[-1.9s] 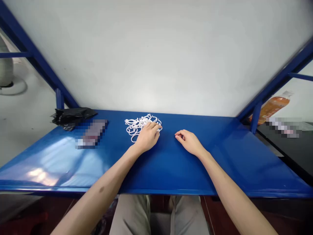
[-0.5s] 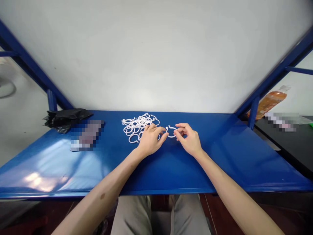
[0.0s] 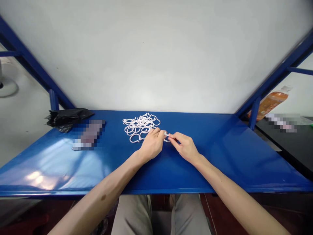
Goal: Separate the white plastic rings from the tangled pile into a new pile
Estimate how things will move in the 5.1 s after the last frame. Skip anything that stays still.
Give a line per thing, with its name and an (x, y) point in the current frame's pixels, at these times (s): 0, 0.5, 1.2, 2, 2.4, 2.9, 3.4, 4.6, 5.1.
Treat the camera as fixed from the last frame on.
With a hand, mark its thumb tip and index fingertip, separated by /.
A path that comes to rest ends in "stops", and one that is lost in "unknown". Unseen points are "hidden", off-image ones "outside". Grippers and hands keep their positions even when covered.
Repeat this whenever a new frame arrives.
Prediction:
white plastic ring: (167, 138) (187, 133) (185, 133) (185, 133) (185, 133) (185, 133) (185, 133) (185, 133) hidden
white plastic ring: hidden (156, 137) (164, 140) (166, 135) (166, 137) (187, 132) (187, 133) (187, 133) hidden
white plastic ring: hidden hidden hidden hidden hidden hidden (158, 133) (168, 133) (170, 134)
left hand: (165, 135)/(166, 137) (154, 131)/(155, 132) (156, 129)/(157, 130) (164, 131)/(166, 134) (165, 134)/(166, 136) (157, 134)/(159, 135) (161, 136)/(161, 135) (165, 136)/(166, 137) (170, 137)/(170, 134)
right hand: (169, 138)/(167, 140) (189, 129)/(187, 128) (165, 144)/(166, 143) (171, 135)/(168, 134) (170, 137)/(166, 137) (188, 127)/(187, 126) (187, 127)/(185, 128) (186, 126)/(184, 126) (172, 133)/(171, 131)

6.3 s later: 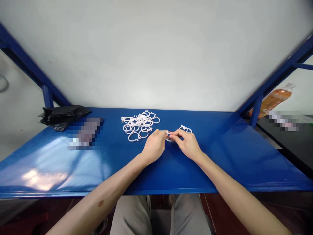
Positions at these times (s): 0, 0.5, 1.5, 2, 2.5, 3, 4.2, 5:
white plastic ring: (169, 137) (185, 125) hidden hidden hidden hidden hidden hidden
white plastic ring: hidden (157, 121) (170, 128) (169, 132) (165, 137) (188, 121) (185, 126) hidden
white plastic ring: hidden hidden hidden hidden hidden hidden (167, 126) (168, 134)
left hand: (165, 134)/(168, 139) (160, 130)/(160, 124) (169, 133)/(170, 134) (165, 131)/(167, 130) (164, 132)/(169, 132) (152, 125)/(153, 119) (160, 128)/(164, 131) (163, 132)/(165, 136)
right hand: (170, 135)/(170, 138) (187, 121)/(185, 123) (174, 128)/(173, 127) (172, 132)/(170, 130) (171, 134)/(169, 130) (191, 122)/(192, 121) (186, 123)/(185, 122) (170, 134)/(169, 134)

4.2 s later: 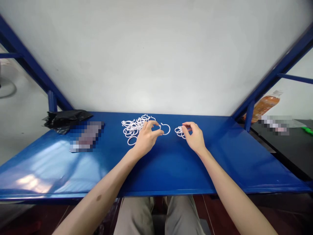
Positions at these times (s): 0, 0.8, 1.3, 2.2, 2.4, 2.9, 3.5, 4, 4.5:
white plastic ring: (165, 129) (166, 137) (167, 141) (186, 134) (185, 135) (185, 135) hidden hidden hidden
white plastic ring: hidden hidden hidden hidden hidden (155, 134) (168, 135) (169, 137) (165, 138)
left hand: (159, 131)/(163, 134) (162, 135)/(163, 139) (164, 137)/(169, 137) (147, 128)/(150, 126) (147, 126)/(151, 122) (149, 124)/(152, 122) (155, 131)/(158, 131) (167, 140)/(165, 139) (162, 134)/(163, 129)
right hand: (183, 126)/(182, 125) (169, 137)/(168, 138) (170, 136)/(170, 134) (191, 130)/(190, 132) (191, 130)/(190, 132) (188, 127)/(188, 127) (171, 136)/(172, 133) (173, 134)/(172, 131) (168, 139)/(164, 133)

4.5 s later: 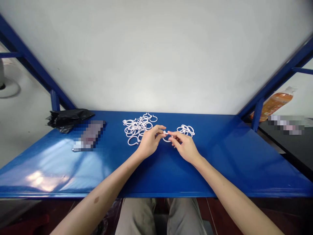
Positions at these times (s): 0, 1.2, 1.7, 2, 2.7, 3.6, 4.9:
white plastic ring: (167, 137) (191, 131) (190, 132) (190, 132) hidden hidden hidden
white plastic ring: hidden (153, 135) (160, 135) (162, 136) (169, 137) (172, 139) (185, 130)
left hand: (163, 133)/(165, 128) (153, 130)/(153, 133) (157, 131)/(156, 133) (160, 132)/(159, 133) (167, 134)/(167, 134) (168, 135)/(169, 133) (163, 132)/(165, 132)
right hand: (170, 138)/(166, 133) (196, 131)/(194, 130) (195, 130)/(192, 129) (196, 129)/(194, 128) (171, 135)/(170, 137) (173, 135)/(170, 135) (181, 129)/(179, 126)

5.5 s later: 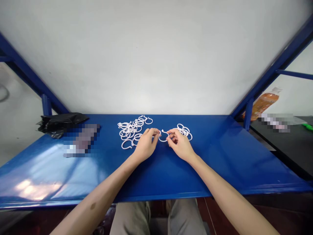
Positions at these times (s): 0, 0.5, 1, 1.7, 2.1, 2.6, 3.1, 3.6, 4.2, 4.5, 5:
white plastic ring: (163, 136) (163, 139) (163, 143) (176, 128) (180, 131) hidden hidden hidden hidden hidden hidden
white plastic ring: hidden (152, 134) (152, 134) (154, 134) (154, 133) (156, 136) (162, 136) (163, 137) (162, 143) (163, 141) (166, 139)
left hand: (158, 135)/(159, 134) (161, 136)/(162, 138) (160, 138)/(162, 143) (155, 135)/(156, 132) (154, 138)/(153, 137) (156, 139)/(154, 136) (164, 140)/(162, 132) (162, 132)/(163, 135) (160, 140)/(161, 144) (162, 138)/(164, 141) (162, 140)/(162, 137)
right hand: (168, 138)/(167, 134) (166, 139)/(163, 138) (165, 142)/(162, 142) (179, 127)/(180, 129) (185, 128)/(186, 129) (185, 126)/(185, 127) (167, 136)/(167, 135) (168, 136)/(166, 135) (165, 143)/(162, 146) (166, 140)/(165, 138) (171, 136)/(169, 134)

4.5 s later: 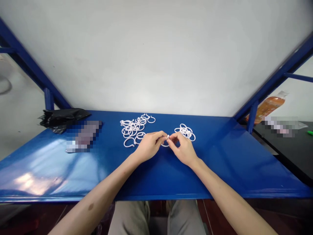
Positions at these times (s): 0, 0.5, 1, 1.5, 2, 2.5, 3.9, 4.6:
white plastic ring: (166, 141) (169, 139) (188, 133) (188, 133) (188, 133) hidden hidden hidden
white plastic ring: (151, 119) (151, 119) (151, 119) (151, 119) (151, 119) (152, 120) (167, 131) (170, 138)
left hand: (165, 137)/(167, 140) (165, 139)/(165, 137) (163, 140)/(165, 139) (164, 142)/(166, 140) (163, 142)/(164, 142) (153, 122)/(152, 114) (166, 138)/(167, 138) (167, 138)/(167, 137)
right hand: (168, 140)/(168, 138) (173, 136)/(172, 134) (193, 131)/(194, 133) (195, 128)/(195, 134) (193, 125)/(192, 128) (193, 124)/(191, 127) (168, 136)/(168, 136) (172, 135)/(170, 134)

